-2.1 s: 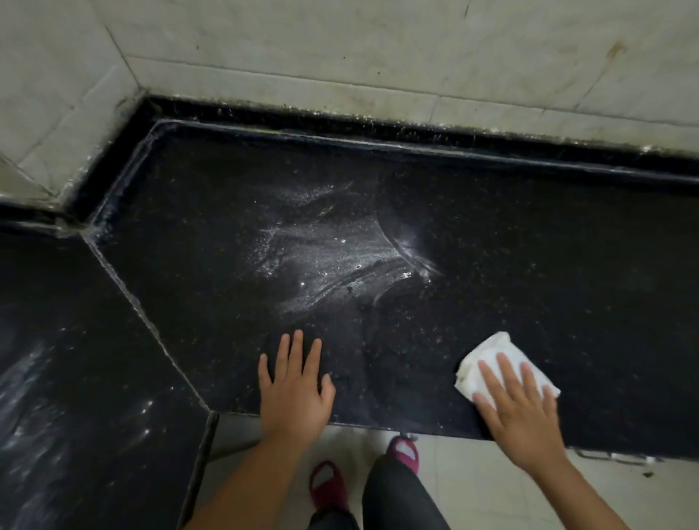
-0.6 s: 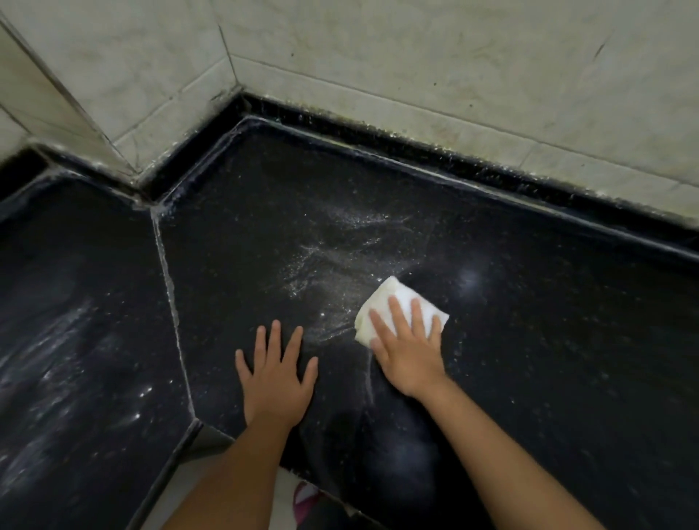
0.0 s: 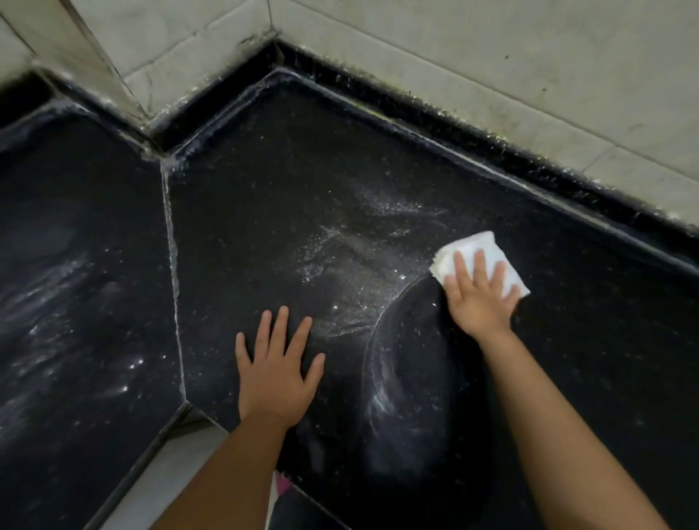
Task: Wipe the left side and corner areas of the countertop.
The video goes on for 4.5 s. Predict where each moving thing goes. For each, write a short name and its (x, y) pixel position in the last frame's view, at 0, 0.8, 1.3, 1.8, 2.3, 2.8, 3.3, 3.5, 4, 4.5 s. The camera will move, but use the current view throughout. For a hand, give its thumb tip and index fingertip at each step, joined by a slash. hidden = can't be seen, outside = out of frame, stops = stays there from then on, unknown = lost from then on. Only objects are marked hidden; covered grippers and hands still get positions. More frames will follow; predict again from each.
folded white cleaning cloth: (478, 269) (413, 259) (459, 315) (445, 397) (375, 357) (438, 337) (391, 413) (359, 493) outside outside
left hand: (320, 348)/(305, 330) (315, 341)/(299, 322) (314, 345)/(299, 322) (315, 341)/(300, 325) (318, 354)/(303, 323) (318, 359)/(306, 308) (316, 350)/(305, 310) (316, 352)/(304, 312) (321, 370)/(317, 329) (396, 438)/(409, 387)
right hand: (445, 276)/(452, 251) (386, 276)/(388, 249) (432, 327)/(436, 295) (426, 416)/(410, 387) (357, 378)/(351, 362) (414, 360)/(414, 341) (379, 431)/(370, 419) (349, 515)/(345, 487) outside outside

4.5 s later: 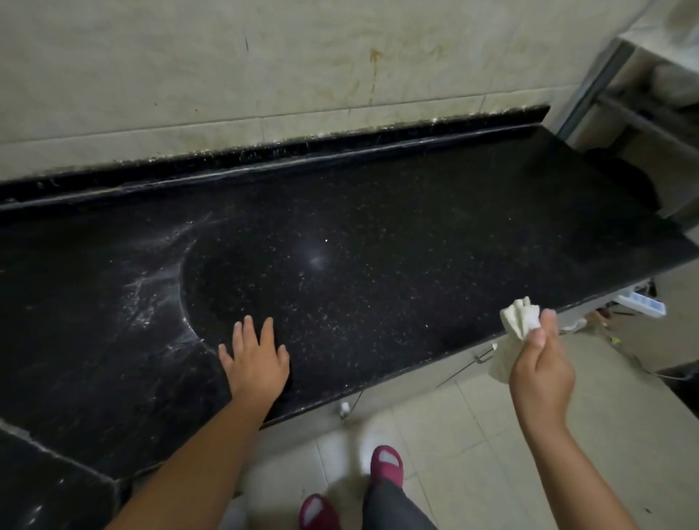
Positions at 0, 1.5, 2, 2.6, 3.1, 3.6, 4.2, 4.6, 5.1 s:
folded white cleaning cloth: (517, 337) (346, 293) (231, 307) (242, 253) (236, 276) (152, 273) (160, 214) (274, 214) (135, 275)
left hand: (279, 339)/(263, 310) (194, 354)/(164, 345) (126, 369)/(117, 363) (81, 321)/(58, 307) (84, 321)/(60, 307) (81, 317)/(57, 306) (78, 312)/(63, 308) (83, 317)/(74, 319) (87, 328)/(83, 331)
right hand: (538, 330)/(544, 308) (331, 305)/(331, 296) (215, 317)/(224, 320) (219, 265)/(226, 251) (227, 296)/(217, 283) (130, 290)/(139, 285) (138, 227)/(142, 210) (251, 219)/(260, 214) (118, 289)/(124, 292)

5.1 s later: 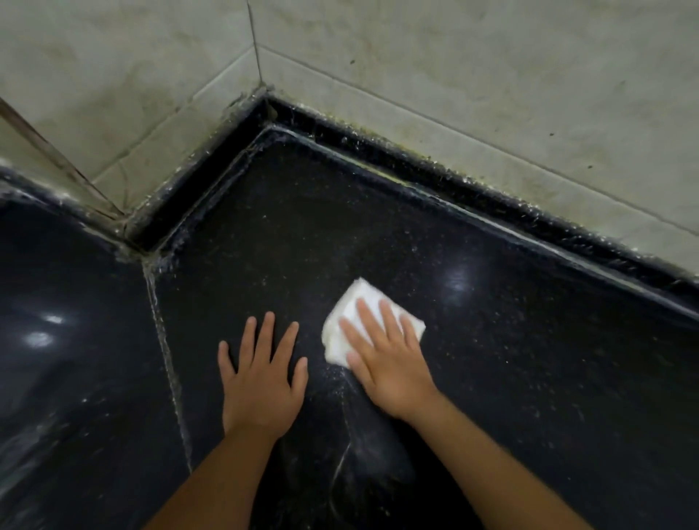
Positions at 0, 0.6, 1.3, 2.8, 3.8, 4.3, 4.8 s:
folded white cleaning cloth: (370, 323) (356, 342) (389, 426) (407, 447) outside outside (392, 498)
left hand: (298, 359)/(288, 337) (292, 361)/(287, 341) (293, 348)/(290, 311) (293, 350)/(288, 312) outside/(197, 516) outside outside
right hand: (350, 340)/(345, 324) (334, 359)/(331, 342) (367, 454)/(355, 413) (385, 477)/(373, 440) outside/(496, 488) outside outside/(357, 462)

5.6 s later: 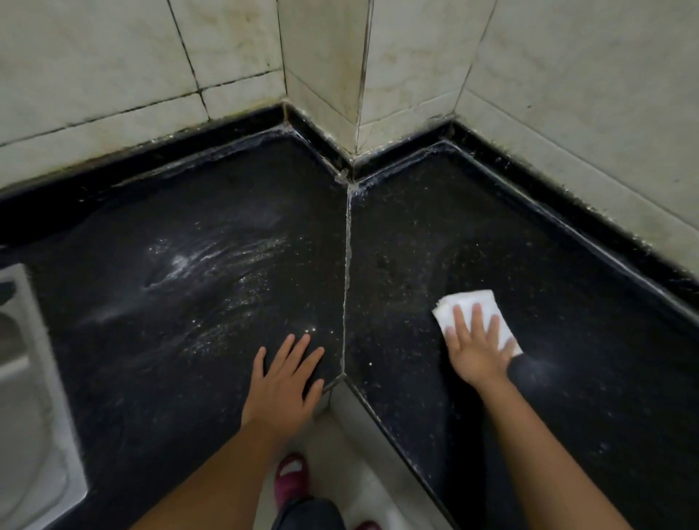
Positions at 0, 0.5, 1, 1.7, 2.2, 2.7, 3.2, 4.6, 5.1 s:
folded white cleaning cloth: (476, 326) (447, 430) (378, 317) (430, 255) (481, 279) (496, 307) (432, 351) (419, 224) (535, 230)
left hand: (316, 379)/(313, 360) (316, 385)/(313, 371) (284, 317)/(284, 307) (347, 247)/(345, 229) (346, 250)/(345, 229) (347, 250)/(345, 229) (346, 250)/(345, 230) (351, 247)/(343, 237) (348, 252)/(340, 243)
right hand: (446, 327)/(454, 302) (430, 445)/(421, 404) (353, 311)/(361, 308) (408, 251)/(415, 244) (455, 277)/(467, 267) (472, 304)/(479, 291) (414, 363)/(411, 331) (397, 229)/(400, 218) (512, 222)/(524, 215)

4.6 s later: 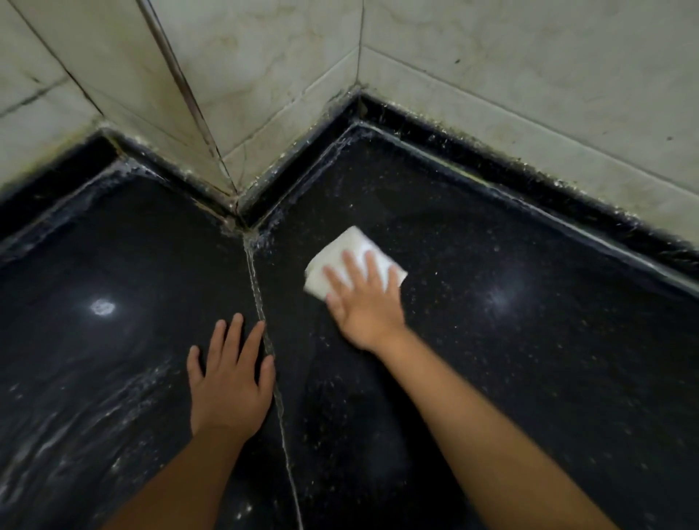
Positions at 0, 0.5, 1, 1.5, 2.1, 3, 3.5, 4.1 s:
folded white cleaning cloth: (354, 268) (498, 228) (358, 277) (383, 183) (411, 216) (378, 426) (381, 264) (422, 333)
right hand: (327, 289)/(327, 262) (470, 225)/(481, 207) (336, 302)/(327, 275) (358, 194)/(363, 173) (389, 227)/(389, 204) (366, 456)/(346, 414) (357, 279)/(365, 252) (390, 345)/(401, 311)

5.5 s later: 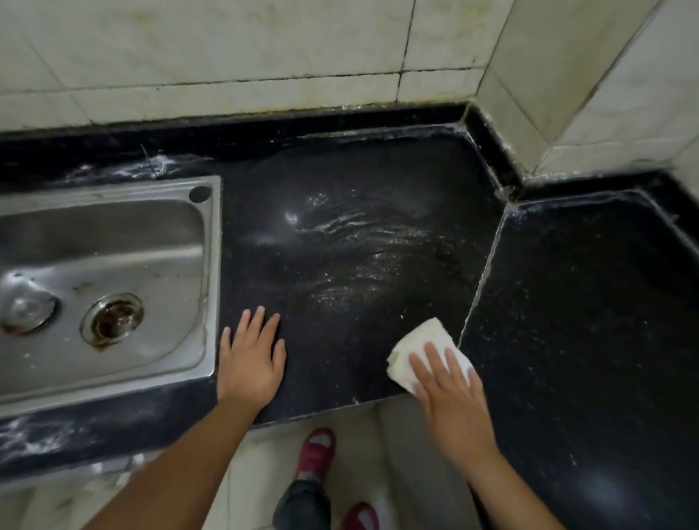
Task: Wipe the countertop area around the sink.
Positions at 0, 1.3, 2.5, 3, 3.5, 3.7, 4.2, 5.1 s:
folded white cleaning cloth: (428, 358) (361, 363) (490, 286) (423, 320) (425, 216) (422, 266) (491, 221) (438, 264)
left hand: (282, 333)/(274, 311) (276, 344)/(271, 334) (290, 278)/(287, 258) (321, 235)/(318, 212) (331, 236)/(319, 219) (332, 235)/(320, 217) (330, 235)/(320, 216) (326, 248)/(315, 240)
right hand: (419, 373)/(410, 363) (350, 380)/(339, 348) (465, 280)/(477, 262) (402, 324)/(399, 304) (403, 218)/(409, 206) (411, 271)/(403, 273) (468, 213)/(475, 203) (425, 271)/(421, 272)

